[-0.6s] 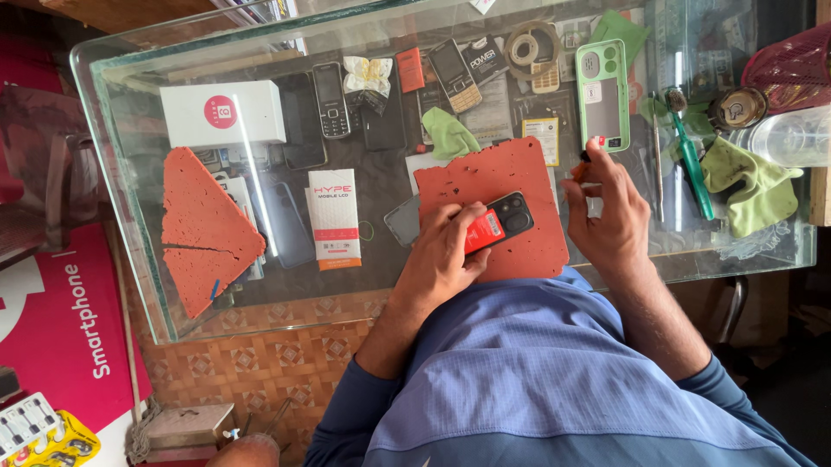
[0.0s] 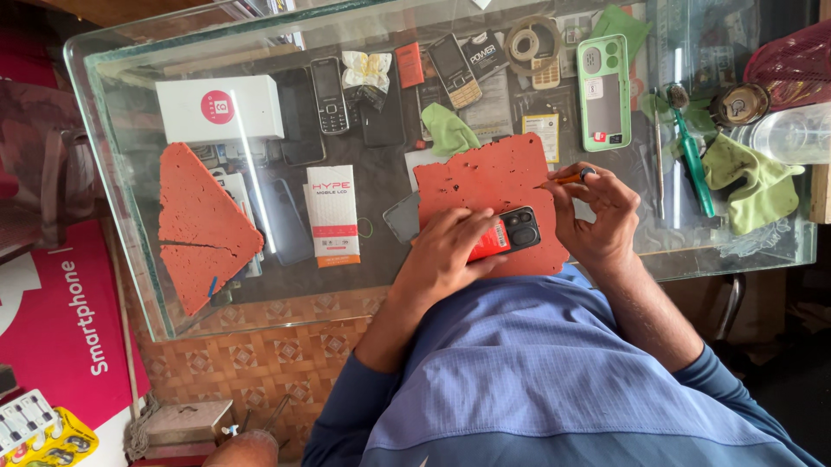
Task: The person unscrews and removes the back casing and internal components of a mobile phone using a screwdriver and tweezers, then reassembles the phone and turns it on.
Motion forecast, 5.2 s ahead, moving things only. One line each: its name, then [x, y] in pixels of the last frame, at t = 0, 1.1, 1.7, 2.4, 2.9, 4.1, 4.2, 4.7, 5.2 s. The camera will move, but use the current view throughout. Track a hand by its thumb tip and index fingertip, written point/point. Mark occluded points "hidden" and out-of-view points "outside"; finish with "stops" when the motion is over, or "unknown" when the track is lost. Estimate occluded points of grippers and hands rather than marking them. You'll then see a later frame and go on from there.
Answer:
black phone with red battery: [500, 235] [488, 228] [491, 208] [491, 208] [491, 208] [483, 210] [482, 210] [478, 212] [475, 212]
small orange screwdriver: [571, 178] hidden [569, 159] [539, 154] [551, 191] [494, 185] [493, 186] [489, 187] [477, 188]
left hand: [493, 254]/[492, 218] [466, 198]/[459, 190] [483, 204]/[468, 190] [491, 207]/[479, 192] [500, 211]/[474, 192] [455, 209]/[459, 169] [455, 211]/[457, 173] [447, 208]/[451, 181] [489, 240]/[446, 192]
right hand: [555, 184]/[593, 174] [512, 249]/[496, 203] [563, 159]/[581, 148] [531, 164]/[544, 121] [535, 200]/[585, 183] [498, 192]/[507, 176] [497, 191]/[505, 177] [482, 193]/[499, 169] [470, 199]/[479, 186]

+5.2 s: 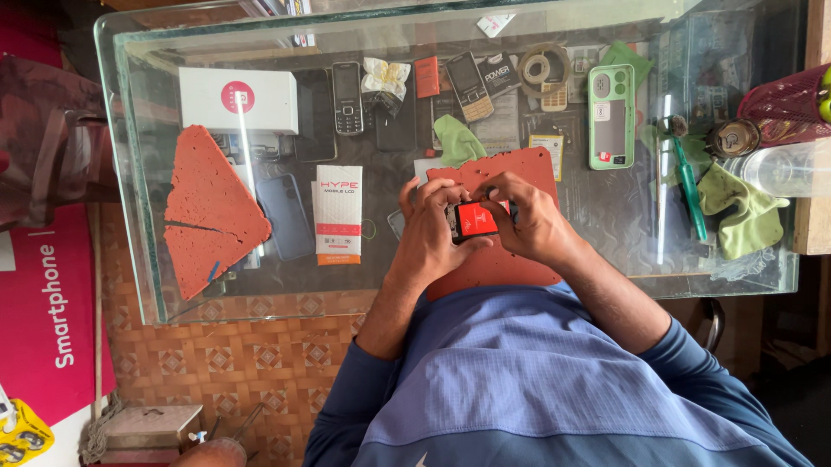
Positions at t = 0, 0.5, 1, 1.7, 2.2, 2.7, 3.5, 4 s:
small orange screwdriver: [491, 193] [485, 192] [492, 197] [504, 188] [524, 228] [510, 232] [500, 227] [500, 232]
left hand: [496, 246]/[460, 195] [447, 193]/[445, 182] [460, 191]/[453, 191] [457, 210]/[441, 197] [482, 229]/[459, 213] [485, 235]/[467, 218] [472, 229]/[476, 209] [453, 186]/[456, 174]
right hand: [483, 204]/[494, 192] [482, 212]/[496, 196] [479, 211]/[495, 202] [495, 196]/[527, 180] [501, 234]/[557, 229] [493, 242]/[523, 235] [501, 229]/[515, 221] [475, 237]/[508, 230]

